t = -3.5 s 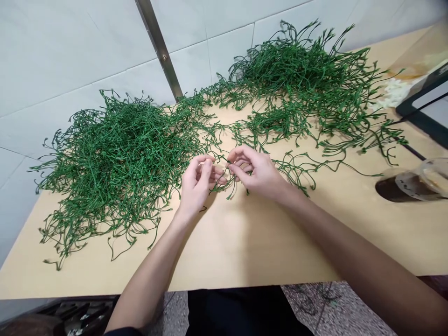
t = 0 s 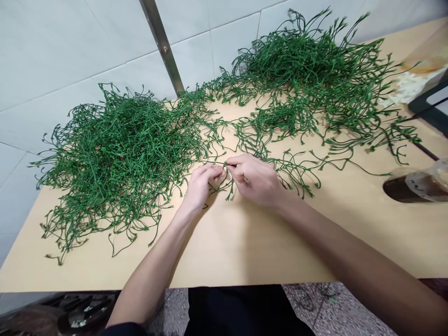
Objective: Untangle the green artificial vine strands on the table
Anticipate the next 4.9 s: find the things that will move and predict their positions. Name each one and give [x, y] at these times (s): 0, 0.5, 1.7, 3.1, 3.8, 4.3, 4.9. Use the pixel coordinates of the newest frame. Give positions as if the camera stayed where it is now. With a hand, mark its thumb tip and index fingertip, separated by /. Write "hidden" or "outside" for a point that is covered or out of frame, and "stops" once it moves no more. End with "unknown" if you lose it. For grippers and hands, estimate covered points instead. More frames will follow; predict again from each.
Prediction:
green artificial vine sprig: [236, 179] [242, 178] [244, 180] [246, 181] [245, 180] [249, 172] [246, 178]
left hand: [221, 170]/[216, 181] [219, 169]/[227, 167] [229, 177]/[236, 173] [225, 172]/[232, 169] [224, 170]/[228, 169] [209, 162]/[212, 152] [227, 170]/[217, 164]
right hand: [235, 173]/[237, 186] [232, 162]/[246, 164] [226, 171]/[247, 159] [229, 170]/[248, 159] [226, 167]/[252, 160] [232, 154]/[253, 154] [223, 168]/[239, 158]

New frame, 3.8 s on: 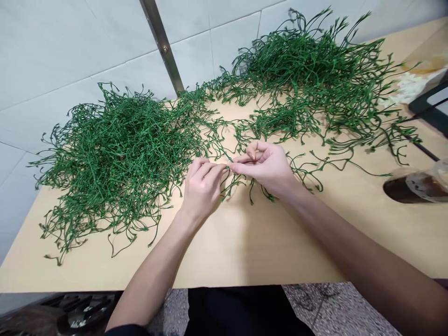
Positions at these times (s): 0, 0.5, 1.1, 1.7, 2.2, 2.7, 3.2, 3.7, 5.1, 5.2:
green artificial vine sprig: [245, 180] [249, 172] [247, 178] [244, 176] [247, 172] [246, 174] [247, 179] stops
left hand: [224, 170]/[228, 169] [210, 162]/[213, 152] [227, 170]/[218, 164] [221, 167]/[226, 164] [223, 168]/[228, 166] [230, 171]/[234, 175] [223, 169]/[232, 163] [223, 169]/[227, 166] stops
right hand: [226, 168]/[253, 160] [232, 154]/[254, 154] [224, 168]/[240, 158] [226, 165]/[243, 158] [228, 165]/[243, 159] [228, 166]/[246, 155] [227, 171]/[244, 154] [228, 170]/[246, 153] [228, 166]/[249, 153] [228, 167]/[249, 156]

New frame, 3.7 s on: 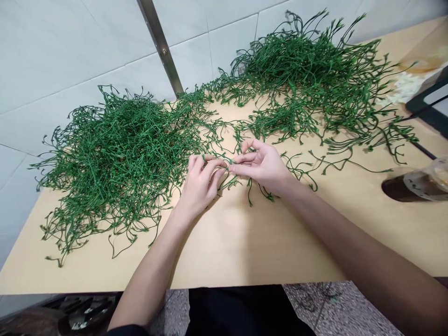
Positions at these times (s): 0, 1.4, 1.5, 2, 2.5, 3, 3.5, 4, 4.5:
green artificial vine sprig: [246, 180] [247, 180] [247, 180] [247, 174] [249, 170] [248, 170] [248, 170] [248, 170] [252, 181]
left hand: [222, 170]/[226, 167] [225, 171]/[228, 166] [223, 170]/[227, 166] [224, 168]/[212, 155] [209, 153]/[219, 154] [224, 171]/[218, 151] [223, 167]/[207, 146] [227, 170]/[210, 158] [224, 167]/[214, 155]
right hand: [227, 171]/[244, 153] [227, 167]/[248, 154] [227, 167]/[247, 156] [232, 167]/[239, 168] [232, 164]/[245, 161] [230, 168]/[242, 161] [229, 168]/[241, 163] [230, 164]/[244, 160] [232, 162]/[249, 154]

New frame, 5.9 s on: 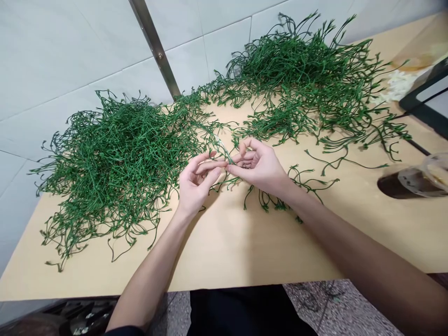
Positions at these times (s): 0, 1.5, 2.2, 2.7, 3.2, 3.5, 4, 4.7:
green artificial vine sprig: [251, 185] [252, 184] [253, 182] [247, 179] [247, 177] [251, 169] [247, 162] [241, 186]
left hand: [223, 170]/[213, 155] [177, 159]/[170, 154] [229, 179]/[231, 166] [215, 165]/[208, 163] [195, 152]/[218, 156] [209, 157]/[226, 162] [206, 163]/[210, 162] [234, 173]/[226, 177]
right hand: [223, 172]/[243, 156] [225, 166]/[226, 161] [237, 150]/[234, 144] [237, 162]/[229, 146] [231, 153]/[236, 148] [253, 129]/[257, 130] [265, 119]/[266, 127] [231, 151]/[238, 154]

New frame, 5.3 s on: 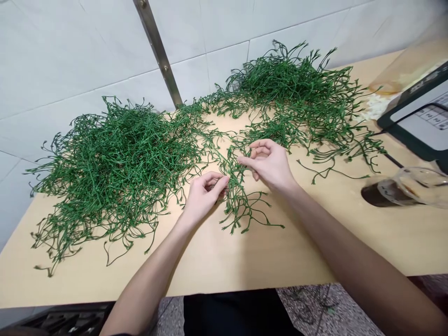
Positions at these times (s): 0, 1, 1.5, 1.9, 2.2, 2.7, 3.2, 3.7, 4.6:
left hand: [233, 177]/[227, 183] [227, 182]/[223, 177] [225, 176]/[221, 173] [229, 186]/[225, 176] [230, 182]/[228, 179] [227, 180]/[231, 184] [229, 183]/[239, 176] [220, 181]/[227, 177] [223, 179]/[226, 190]
right hand: [238, 157]/[251, 149] [226, 182]/[220, 174] [228, 178]/[228, 171] [228, 179]/[229, 171] [228, 182]/[232, 172] [230, 176]/[237, 170] [229, 179]/[237, 171] [227, 185]/[236, 172] [227, 181]/[246, 169]

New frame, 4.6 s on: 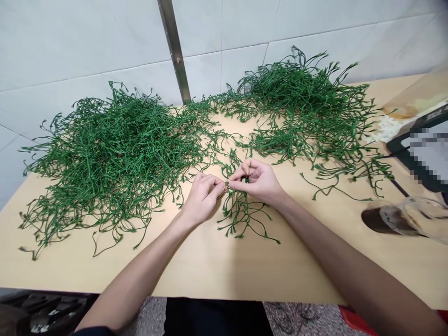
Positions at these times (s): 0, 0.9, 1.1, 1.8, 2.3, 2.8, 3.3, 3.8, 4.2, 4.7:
left hand: [223, 182]/[224, 194] [218, 177]/[215, 162] [227, 187]/[223, 173] [219, 180]/[220, 175] [223, 181]/[225, 169] [224, 185]/[223, 168] [223, 183]/[224, 184] [222, 184]/[221, 193] [222, 184]/[221, 194] [224, 184]/[224, 195]
right hand: [227, 185]/[248, 175] [231, 178]/[241, 174] [230, 178]/[241, 174] [228, 186]/[240, 177] [232, 178]/[246, 174] [230, 181]/[245, 176] [229, 184]/[246, 177] [226, 184]/[246, 183] [228, 186]/[244, 185] [227, 184]/[249, 178]

